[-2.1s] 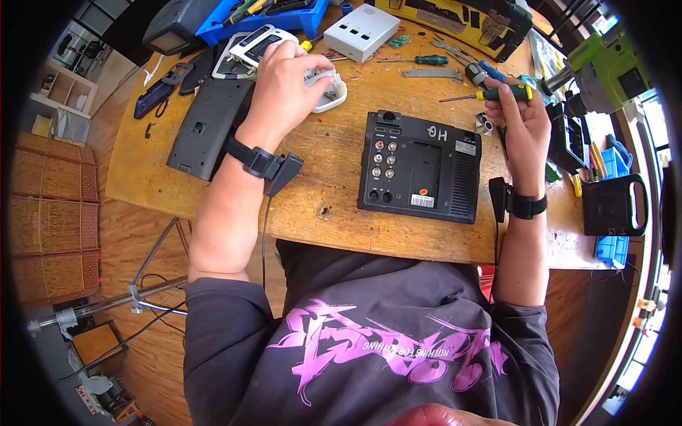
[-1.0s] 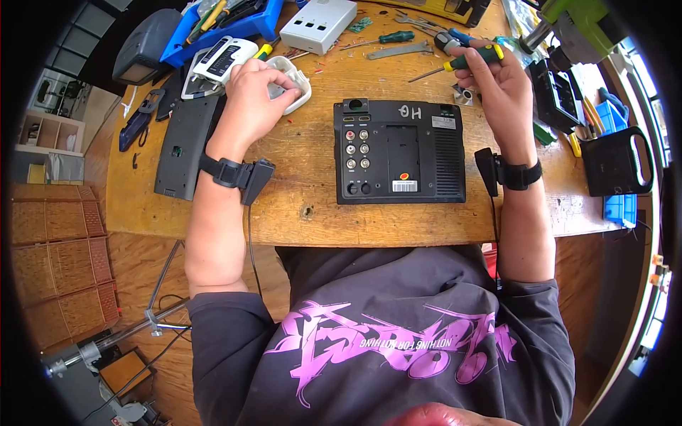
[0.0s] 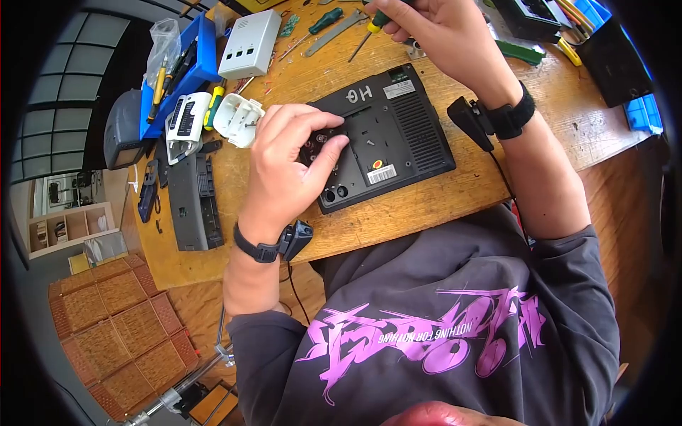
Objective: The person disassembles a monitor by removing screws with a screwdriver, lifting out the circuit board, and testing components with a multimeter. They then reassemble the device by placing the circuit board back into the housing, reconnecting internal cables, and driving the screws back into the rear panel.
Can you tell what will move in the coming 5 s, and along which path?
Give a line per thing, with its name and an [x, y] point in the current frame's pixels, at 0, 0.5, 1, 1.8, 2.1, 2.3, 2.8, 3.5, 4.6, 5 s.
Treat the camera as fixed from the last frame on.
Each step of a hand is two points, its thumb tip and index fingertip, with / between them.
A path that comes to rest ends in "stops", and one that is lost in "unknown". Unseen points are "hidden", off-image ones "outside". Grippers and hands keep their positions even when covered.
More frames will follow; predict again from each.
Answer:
green and yellow screwdriver: [379, 20] [379, 39] [378, 41] [379, 36] [379, 38] [381, 37] [379, 39] [379, 41] [337, 76] [310, 94]
small silver screw: [371, 142] [382, 154] [392, 166] [327, 124] [331, 125] [331, 126] [335, 129] [335, 131] [329, 132] [325, 131]
left hand: [336, 138]/[332, 125] [355, 161]/[358, 144] [382, 172]/[381, 164] [315, 128]/[315, 119] [322, 130]/[322, 121] [322, 130]/[323, 121] [325, 135]/[325, 126] [328, 138]/[329, 126] [318, 139]/[314, 130] [315, 140]/[313, 131]
right hand: outside/[386, 1] outside [373, 3]/[371, 1] outside outside outside [373, 2]/outside [371, 3]/[374, 1] [334, 53]/[324, 27] [300, 84]/[293, 48]

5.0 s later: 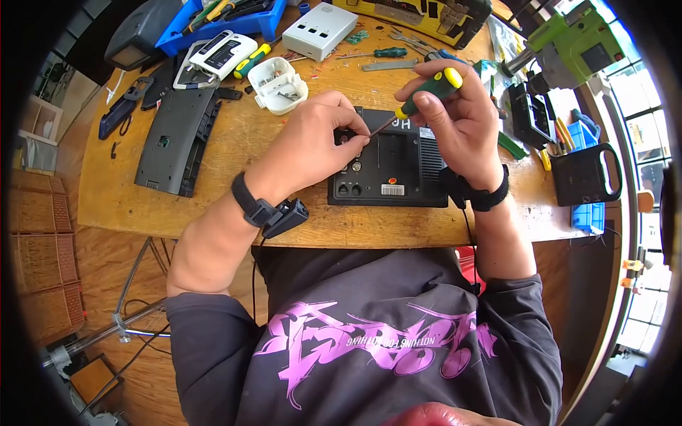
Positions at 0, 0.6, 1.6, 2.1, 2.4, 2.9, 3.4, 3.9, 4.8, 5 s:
green and yellow screwdriver: [411, 105] [402, 108] [385, 91] [403, 85] [410, 92] [425, 95] [425, 88] [423, 89] [400, 91] [404, 89]
left hand: [361, 138]/[364, 131] [360, 139]/[362, 133] [376, 137]/[376, 123] [371, 137]/[381, 128] [375, 131]/[375, 130] [376, 133]/[381, 127] [374, 131]/[373, 123] [370, 129]/[367, 121] [371, 127]/[370, 110] [374, 135]/[371, 112]
right hand: [416, 95]/[419, 68] [400, 107]/[402, 72] [376, 100]/[372, 63] [399, 111]/[404, 73] [412, 79]/[397, 59] [421, 87]/[426, 63] [417, 100]/[410, 68] [421, 98]/[427, 68] [385, 96]/[377, 76] [389, 94]/[380, 75]

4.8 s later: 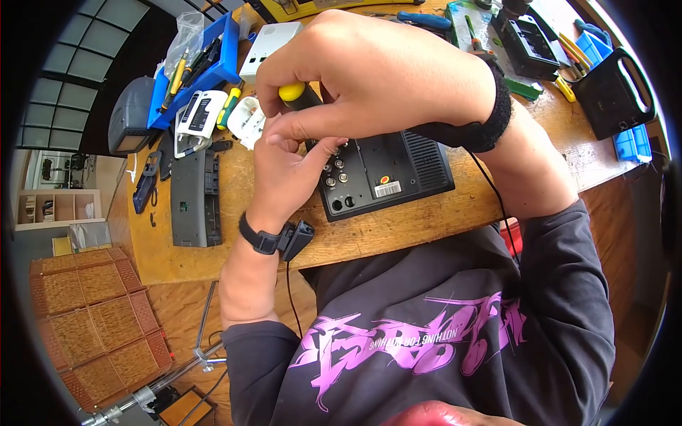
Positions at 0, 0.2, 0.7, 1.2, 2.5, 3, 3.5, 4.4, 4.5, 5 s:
small white plastic screw box: [248, 122] [248, 122] [248, 122] [248, 122] [248, 122] [248, 122] [254, 123] [261, 137] [262, 139] [267, 144]
left hand: [337, 136]/[330, 119] [343, 143]/[333, 120] [344, 139]/[331, 116] [344, 143]/[325, 114] [336, 138]/[331, 123] [306, 120]/[284, 96] [235, 127]/[231, 112] [248, 141]/[239, 109] [249, 142]/[242, 107] [249, 147]/[246, 109]

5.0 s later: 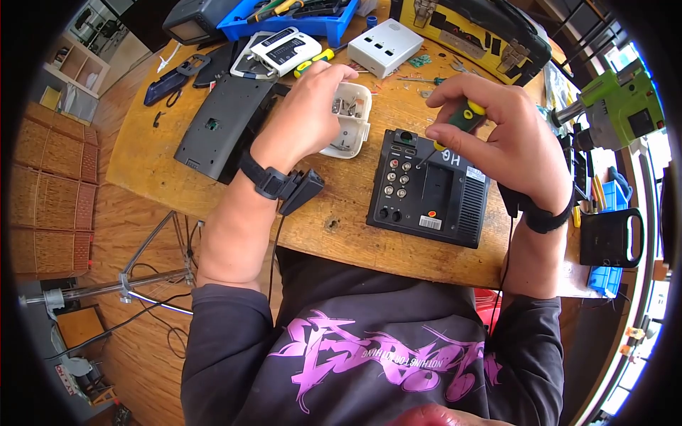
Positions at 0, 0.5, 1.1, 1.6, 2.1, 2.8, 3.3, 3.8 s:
green and yellow screwdriver: [448, 135] [452, 134] [422, 94] [410, 97] [409, 95] [430, 87] [489, 127] [495, 132]
small white plastic screw box: [346, 120] [355, 124] [364, 126] [363, 126] [362, 126] [358, 132] [354, 137] [354, 137]
left hand: [326, 112]/[349, 77] [339, 112]/[364, 73] [351, 111]/[382, 74] [351, 112]/[383, 74] [350, 111]/[381, 73] [348, 121]/[360, 97] [353, 111]/[357, 108] [356, 114]/[360, 111]
right hand: [436, 134]/[443, 105] [445, 128]/[447, 98] [427, 99]/[427, 79] [418, 105]/[415, 82] [416, 103]/[414, 82] [440, 90]/[441, 74] [501, 126]/[499, 114] [507, 131]/[506, 120]

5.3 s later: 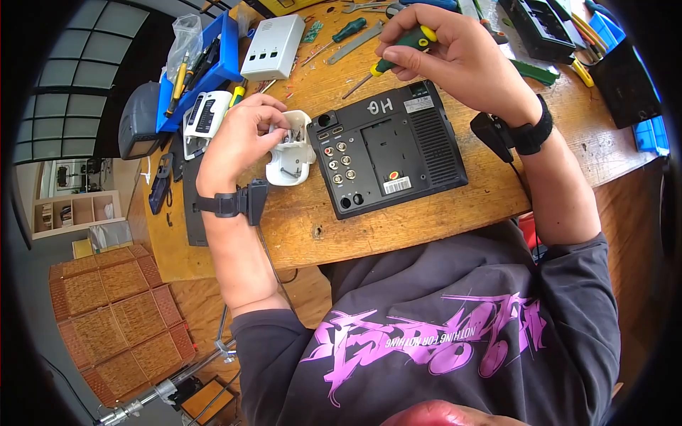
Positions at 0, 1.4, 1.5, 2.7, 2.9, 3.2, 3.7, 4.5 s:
small silver screw: hidden [284, 137] [281, 134] [368, 195] [371, 197] [369, 193] [367, 189] [376, 190]
left hand: [282, 132]/[284, 125] [276, 140]/[278, 134] [274, 136]/[274, 130] [362, 197]/[369, 188] [362, 198]/[368, 189] [361, 196]/[366, 184] [356, 195]/[363, 186] [356, 200]/[366, 189]
right hand: [390, 53]/[390, 43] [396, 39]/[395, 37] [396, 39]/[395, 37] [398, 40]/[400, 39] [395, 41]/[399, 40] [396, 46]/[400, 42] stops

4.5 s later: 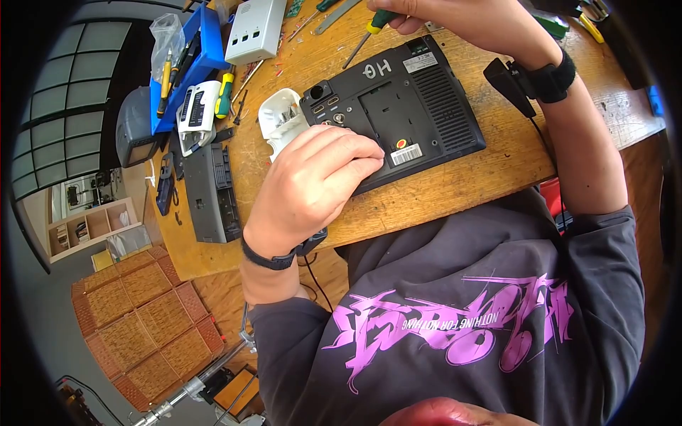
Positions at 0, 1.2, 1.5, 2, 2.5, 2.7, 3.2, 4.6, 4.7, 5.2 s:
green and yellow screwdriver: [379, 20] [377, 21] [377, 21] [366, 70] [354, 134] [354, 141] [351, 147] [317, 155] [318, 146] [311, 140]
left hand: [361, 175]/[370, 163] [373, 176]/[373, 163] [372, 177]/[371, 157] [364, 179]/[347, 164] [358, 186]/[344, 162] [358, 185]/[345, 164] [358, 185]/[346, 164] [355, 174]/[354, 157] [355, 177]/[358, 159] [358, 173]/[368, 162]

